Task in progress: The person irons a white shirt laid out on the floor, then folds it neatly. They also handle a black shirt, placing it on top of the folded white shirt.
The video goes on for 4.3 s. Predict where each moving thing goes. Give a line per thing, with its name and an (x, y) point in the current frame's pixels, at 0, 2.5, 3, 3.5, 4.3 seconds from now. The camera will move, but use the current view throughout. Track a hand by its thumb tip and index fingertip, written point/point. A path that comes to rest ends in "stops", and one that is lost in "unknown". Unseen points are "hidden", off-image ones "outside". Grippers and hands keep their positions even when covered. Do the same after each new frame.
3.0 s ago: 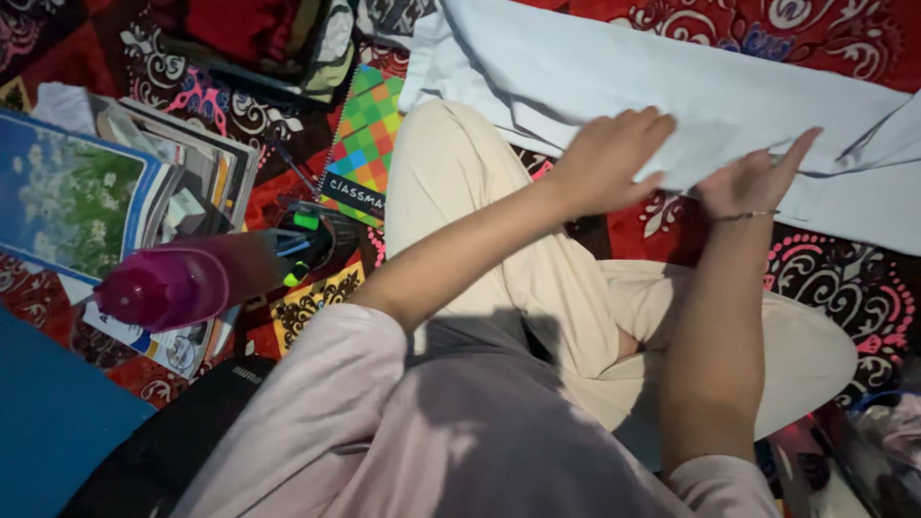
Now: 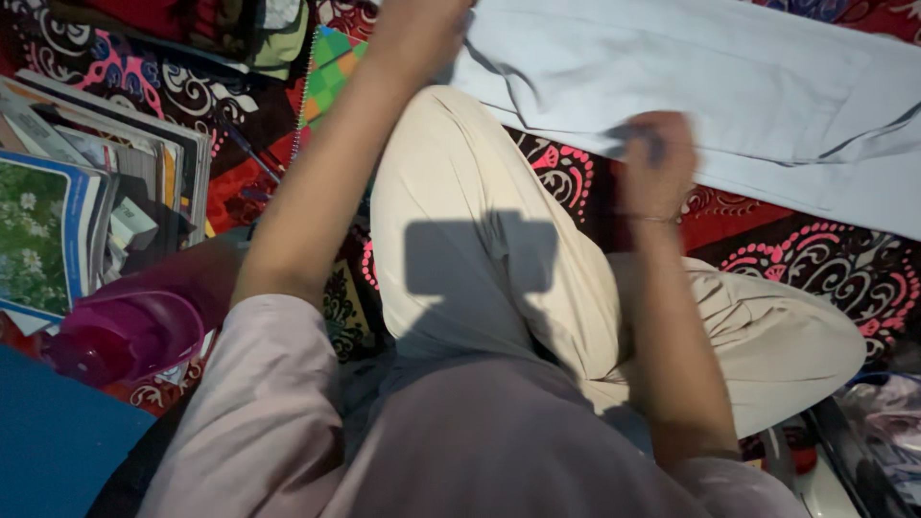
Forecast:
pale blue-white trousers: hidden (669, 89) (669, 89) (689, 94) (724, 102)
right hand: (642, 139)/(641, 126) (818, 130)/(879, 99) (920, 110)/outside unknown

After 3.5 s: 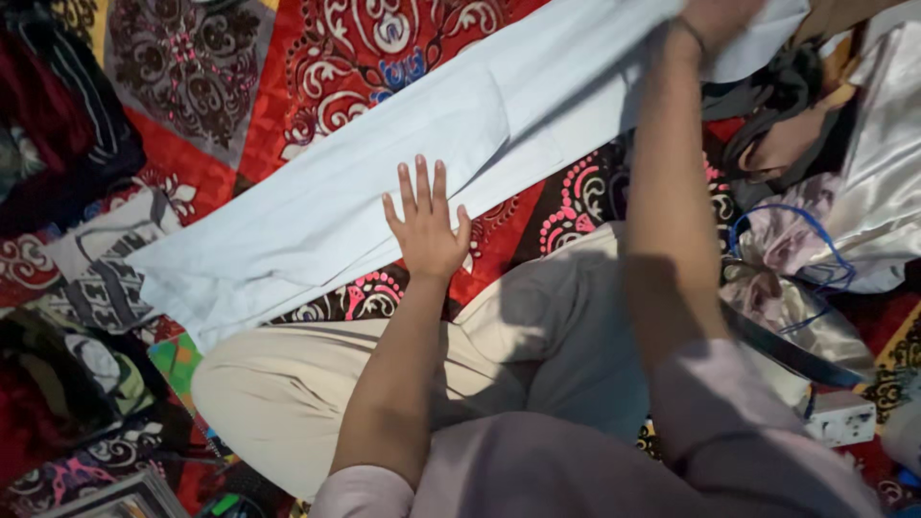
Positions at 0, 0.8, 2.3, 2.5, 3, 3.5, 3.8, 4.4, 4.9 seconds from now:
pale blue-white trousers: (410, 174) (429, 161) (419, 178) (425, 176) (382, 193) (372, 205) (368, 215) (407, 196) (398, 205)
left hand: (460, 207)/(437, 161) (455, 209)/(433, 163) (569, 156)/(582, 87) (550, 181)/(576, 120) (315, 228)/(372, 211) (413, 245)/(419, 229) (382, 234)/(374, 228) (383, 231)/(381, 231) (398, 242)/(396, 246)

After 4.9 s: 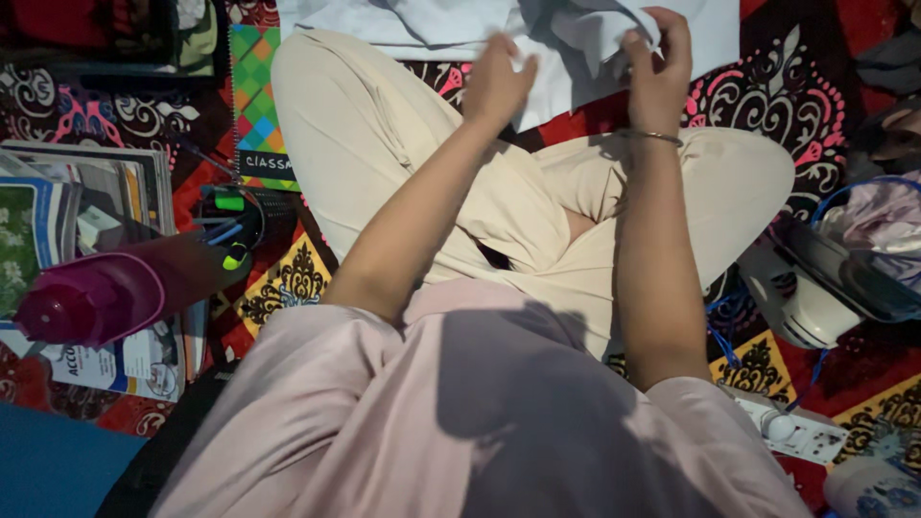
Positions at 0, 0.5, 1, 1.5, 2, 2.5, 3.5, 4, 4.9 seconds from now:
pale blue-white trousers: (540, 36) (551, 32) (544, 29) (536, 8) (535, 21) (536, 31) (538, 32) (535, 24) outside
left hand: (531, 63)/(518, 71) (528, 33)/(524, 24) (507, 49)/(482, 31) (516, 4)/(505, 19) (481, 10)/(461, 9) (513, 64)/(503, 73) (526, 58)/(496, 74) (511, 8)/(503, 0) outside
right hand: (631, 37)/(646, 18) (592, 88)/(593, 63) (537, 79)/(566, 73) (510, 115)/(532, 101) (511, 114)/(514, 110) (550, 69)/(552, 73) (643, 41)/(633, 40) (647, 37)/(644, 38) (631, 31)/(632, 33)

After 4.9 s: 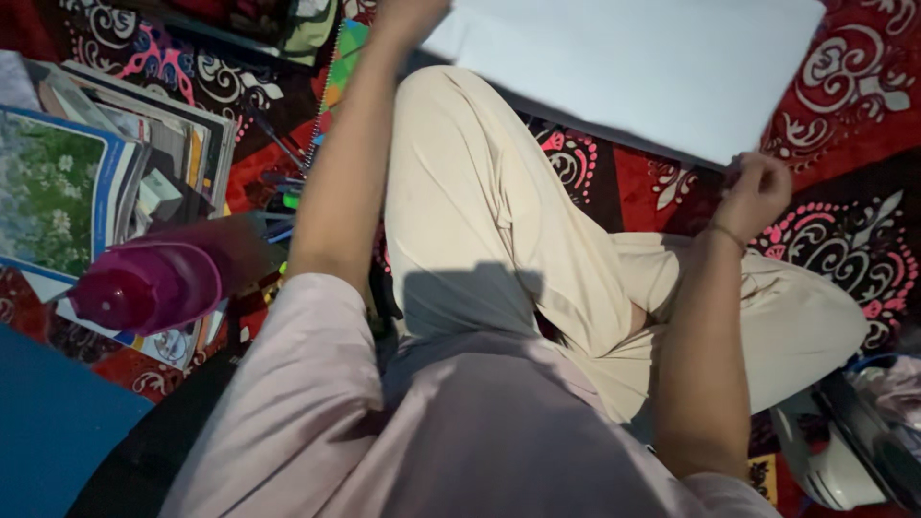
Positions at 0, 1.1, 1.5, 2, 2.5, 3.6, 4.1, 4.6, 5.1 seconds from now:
pale blue-white trousers: (626, 65) (772, 148) (779, 152) (787, 156) (718, 134) (700, 121) (708, 199) (724, 147) (738, 121)
left hand: (450, 11)/(439, 9) (579, 97)/(575, 51) (589, 93)/(599, 52) (603, 73)/(619, 59) (631, 63)/(631, 74) (618, 82)/(641, 70) (659, 95)/(732, 110) (592, 31)/(599, 40) (644, 87)/(614, 75)
right hand: (755, 157)/(755, 158) (913, 207)/outside (858, 206)/(870, 200) (885, 214)/outside (657, 184)/(695, 155) (685, 159)/(706, 106) (776, 178)/(848, 140) (797, 172)/(819, 176) (783, 153)/(797, 175)

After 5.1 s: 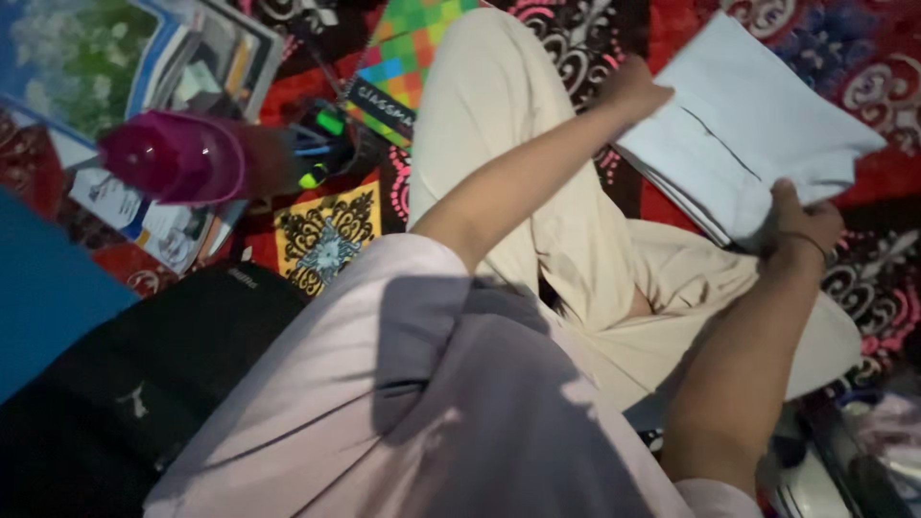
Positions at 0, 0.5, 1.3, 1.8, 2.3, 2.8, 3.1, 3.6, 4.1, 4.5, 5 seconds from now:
pale blue-white trousers: (745, 132) (709, 119) (739, 72) (696, 126) stops
small folded white garment: hidden hidden hidden hidden outside outside outside (871, 210) (871, 281) (884, 287) (899, 274)
folded white garment with elastic waistband: hidden hidden hidden hidden hidden hidden outside (789, 228) (772, 229) (813, 292) (829, 283)
folded black shirt: hidden hidden hidden hidden outside outside outside (803, 276) (839, 287) (876, 298) outside
left hand: (662, 89)/(636, 73) (637, 99)/(628, 60) (632, 62)/(635, 20) outside outside outside outside (787, 135)/(799, 154) (796, 217)/(795, 202) (856, 254)/(799, 205) (881, 203)/(882, 218)
right hand: (782, 175)/(793, 201) (728, 176)/(748, 182) (737, 142)/(789, 119) (757, 40)/(791, 21) outside outside outside outside/(907, 232) (909, 335)/outside (827, 320)/(844, 316) outside

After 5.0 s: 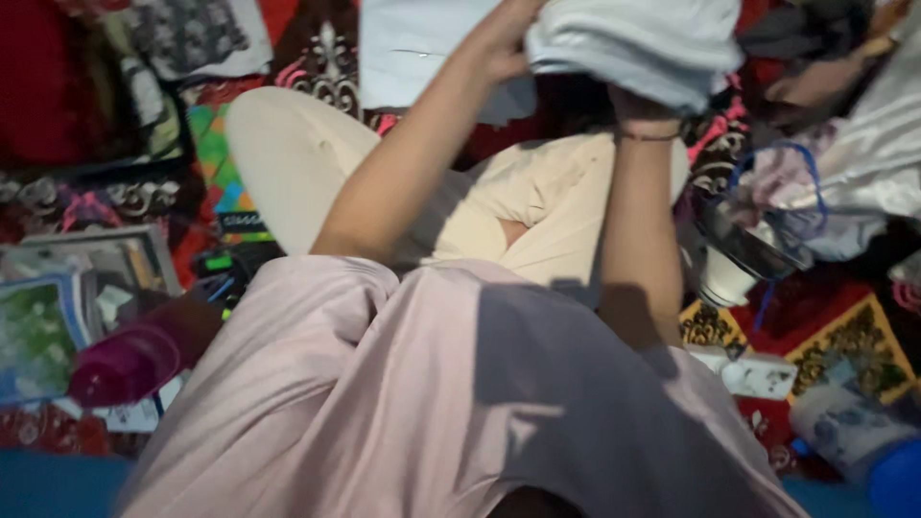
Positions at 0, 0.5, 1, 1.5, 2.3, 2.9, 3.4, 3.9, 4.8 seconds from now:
small folded white garment: (636, 29) (431, 50) (433, 39) (435, 47) (245, 95) (285, 190) (290, 163) stops
folded white garment with elastic waistband: (619, 75) (508, 15) (511, 9) (518, 66) (518, 66) (518, 66) (461, 50) (464, 47) (471, 57)
folded black shirt: (583, 101) (583, 101) (583, 101) (618, 40) (529, 43) (408, 65) outside (638, 27) (616, 25)
left hand: outside/(582, 2) (387, 65)/(355, 33) (396, 60)/(338, 11) (401, 55)/(390, 44) (188, 100)/(212, 78) (221, 195)/(217, 164) (398, 53)/(379, 32) (411, 51)/(407, 33) (444, 62)/(419, 46)
right hand: (687, 48)/(656, 10) (467, 42)/(482, 23) (476, 35)/(520, 3) (588, 72)/(593, 77) (604, 2)/outside (454, 95)/(447, 84) outside (621, 68)/(616, 79) (513, 65)/(511, 52)

